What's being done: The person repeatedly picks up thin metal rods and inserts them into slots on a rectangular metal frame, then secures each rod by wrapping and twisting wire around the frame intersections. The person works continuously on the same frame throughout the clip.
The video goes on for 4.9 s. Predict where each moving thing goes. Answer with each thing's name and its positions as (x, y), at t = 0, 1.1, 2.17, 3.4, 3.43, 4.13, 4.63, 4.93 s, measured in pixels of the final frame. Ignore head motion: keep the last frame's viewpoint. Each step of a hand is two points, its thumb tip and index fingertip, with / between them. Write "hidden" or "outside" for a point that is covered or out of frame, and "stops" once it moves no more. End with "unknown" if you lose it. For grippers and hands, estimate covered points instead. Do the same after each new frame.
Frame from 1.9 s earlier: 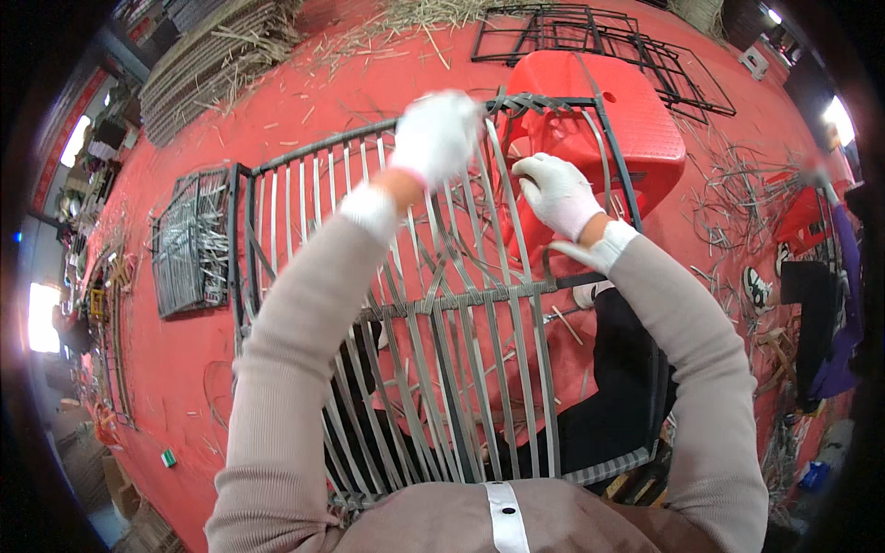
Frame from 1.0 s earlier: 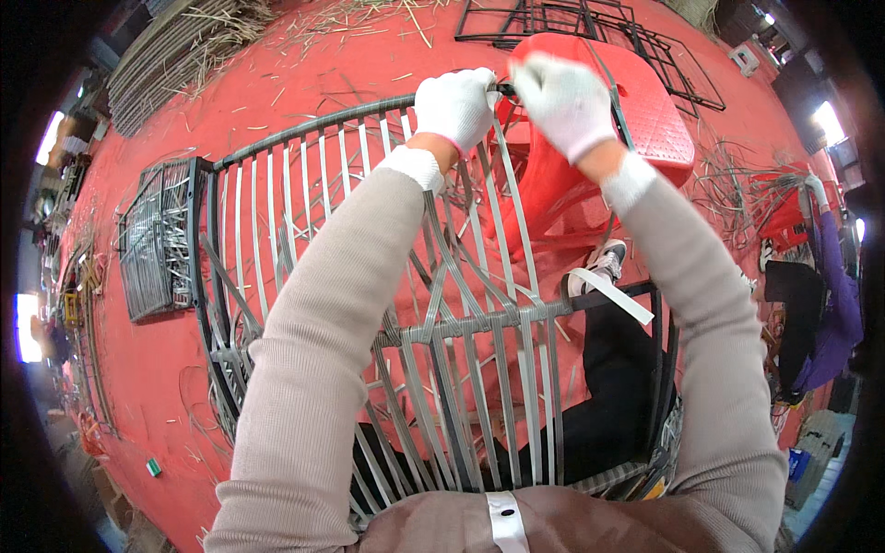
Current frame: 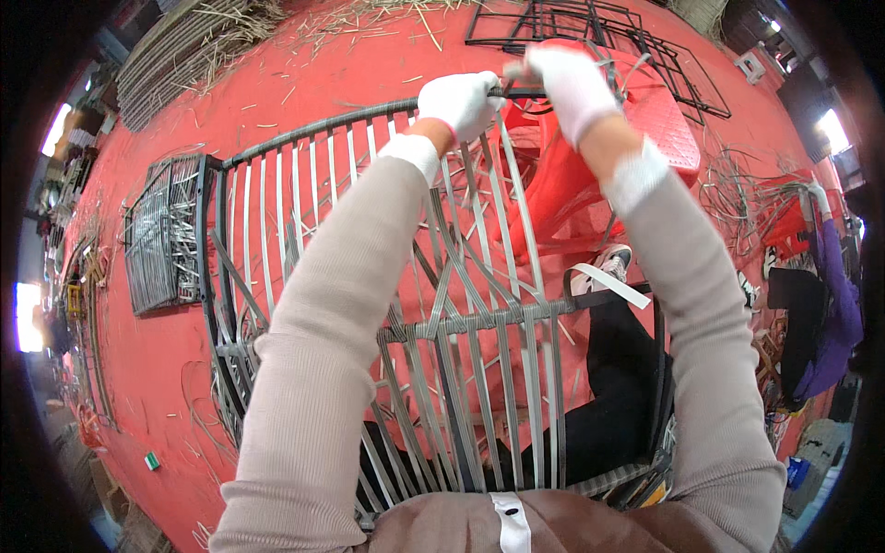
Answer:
metal frame with grey slats: (437, 329) (438, 324) (426, 297) (441, 340) (440, 339) (422, 322) (437, 317) (440, 315)
short grey wrapping strip: (603, 278) (603, 278) hidden hidden hidden (581, 271) (577, 270) (579, 312)
long coiled grey strip: (532, 100) (536, 90) (587, 103) stops
long flat grey strip: hidden hidden (556, 266) (533, 391) (533, 390) (563, 370) (569, 379) (563, 381)
left hand: (501, 102)/(489, 96) (508, 92)/(505, 82) (556, 118)/(541, 96) (540, 257)/(534, 239) (542, 259)/(537, 242) (551, 267)/(538, 250) (572, 284)/(571, 271) (575, 275)/(560, 285)
right hand: (508, 77)/(511, 81) (511, 61)/(524, 59) (566, 368)/(556, 377) (561, 492)/(553, 502) (564, 495)/(555, 505) (572, 206)/(549, 217) (544, 195)/(526, 204) (580, 301)/(575, 298)

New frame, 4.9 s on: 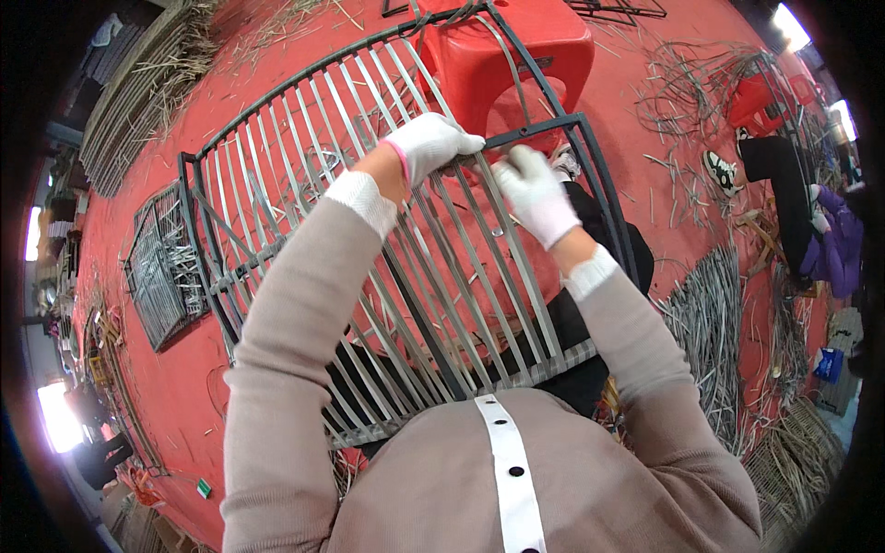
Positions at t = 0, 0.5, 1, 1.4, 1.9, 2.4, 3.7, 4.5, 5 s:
metal frame with grey slats: (380, 207) (369, 201) (376, 195) (377, 197) (384, 189) (373, 196) (376, 196) (365, 221) (373, 244)
black staple gun: hidden hidden hidden hidden (652, 351) (704, 312) (708, 286) (641, 358) hidden
short grey wrapping strip: (487, 160) (507, 135) (480, 123) (494, 142) (549, 143) (466, 88) (475, 75) (447, 75) (447, 75)
long coiled grey strip: (456, 17) (456, 17) (456, 17) (456, 17) (456, 17) (456, 17) (456, 17) (456, 17) (400, 27)
left hand: (485, 141)/(478, 157) (476, 143)/(468, 145) (489, 146)/(478, 136) (494, 154)/(485, 145) (504, 138)/(494, 129) (481, 119)/(471, 125) (477, 124)/(469, 129) (390, 75)/(402, 69) (381, 44)/(374, 30)
right hand: (497, 161)/(501, 167) (547, 110)/(526, 120) (463, 90)/(477, 89) (497, 135)/(500, 144) (642, 358)/(666, 350) (706, 307)/(705, 317) (711, 282)/(710, 288) (436, 68)/(433, 66) (369, 16)/(383, 16)

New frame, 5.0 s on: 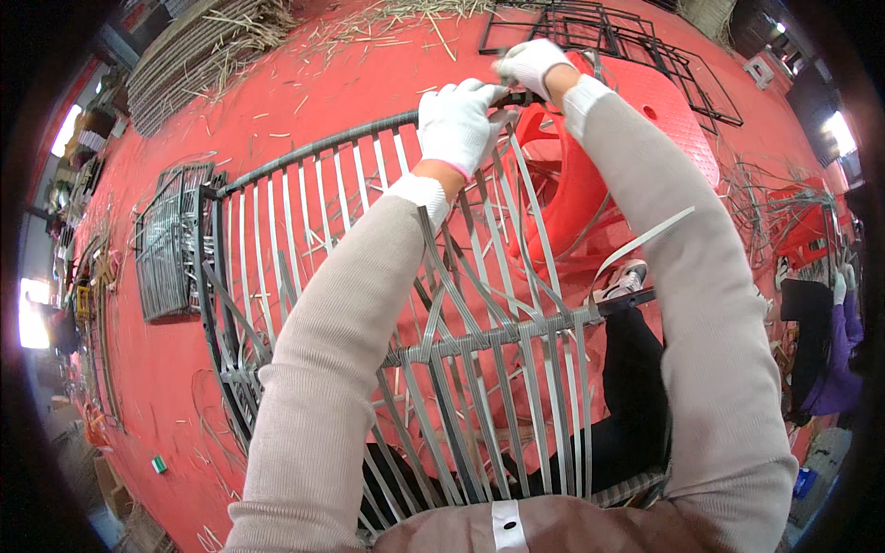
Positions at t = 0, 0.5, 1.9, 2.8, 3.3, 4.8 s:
metal frame with grey slats: (431, 351) (437, 354) (437, 349) (421, 351) (408, 318) (450, 301)
long coiled grey strip: (523, 91) (543, 99) (556, 111) (547, 86) (525, 88) (567, 98)
long flat grey strip: hidden hidden (532, 249) (505, 191) (496, 178) (542, 338)
left hand: (505, 110)/(499, 88) (500, 107)/(496, 104) (512, 98)/(503, 89) (500, 91)/(491, 99) (481, 82)/(461, 91) (581, 454)/(575, 451)
right hand: (495, 65)/(508, 69) (517, 120)/(512, 120) (497, 70)/(515, 67) (515, 161)/(509, 154) (494, 108)/(491, 110) (582, 471)/(578, 456)

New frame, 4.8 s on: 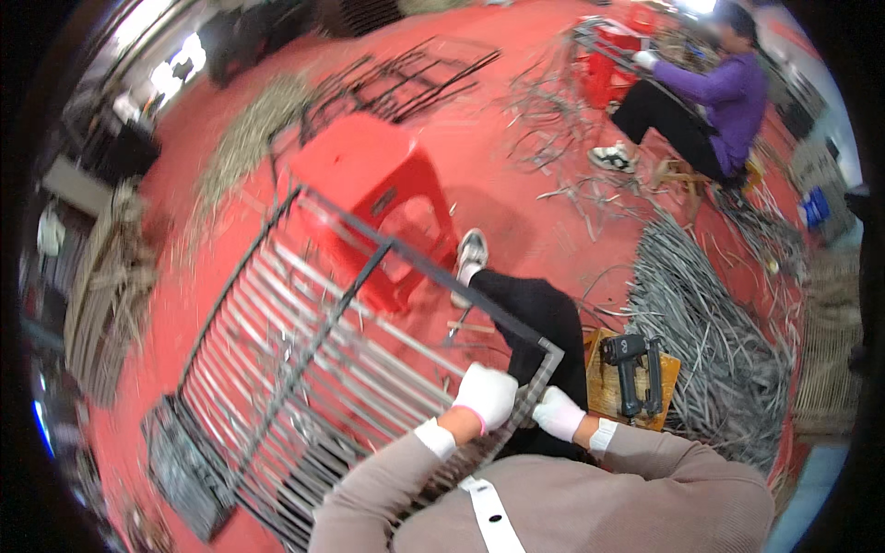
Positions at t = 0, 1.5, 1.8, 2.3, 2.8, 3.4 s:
metal frame with grey slats: (311, 366) (304, 383) stops
long flat grey strip: (408, 346) (429, 353) (416, 344) (424, 352) stops
left hand: (501, 397)/(499, 398) (329, 295)/(330, 296) (333, 297)/(331, 295) (354, 298)/(345, 299) (343, 294)/(344, 297) (349, 293)/(356, 300)
right hand: (523, 407)/(510, 399) (345, 279)/(352, 295) (312, 264)/(320, 281) (311, 267)/(323, 281) (338, 278)/(346, 284) (347, 277)/(356, 278)

